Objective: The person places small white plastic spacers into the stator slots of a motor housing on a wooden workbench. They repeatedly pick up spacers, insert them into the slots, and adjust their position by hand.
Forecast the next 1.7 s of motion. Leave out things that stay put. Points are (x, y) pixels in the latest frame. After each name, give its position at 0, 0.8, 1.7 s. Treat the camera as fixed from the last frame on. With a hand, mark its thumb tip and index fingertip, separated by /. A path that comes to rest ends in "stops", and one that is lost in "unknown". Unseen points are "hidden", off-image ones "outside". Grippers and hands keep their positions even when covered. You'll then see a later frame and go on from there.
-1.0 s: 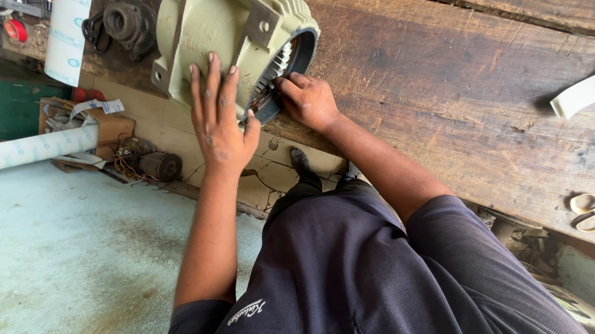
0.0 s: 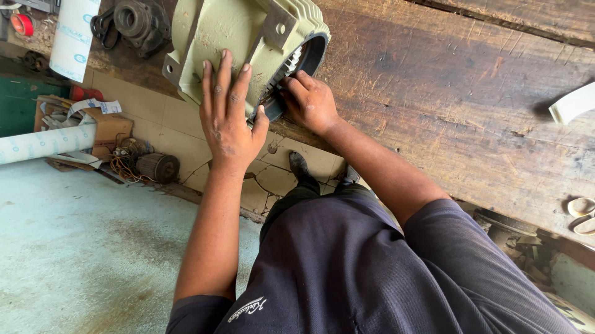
curved white plastic spacer strip: (574, 103) (574, 103) outside
left hand: (259, 105)/(245, 67) (259, 105)/(247, 65) (419, 170)/(432, 157)
right hand: (283, 95)/(283, 81) (286, 96)/(281, 81) (551, 105)/(592, 100)

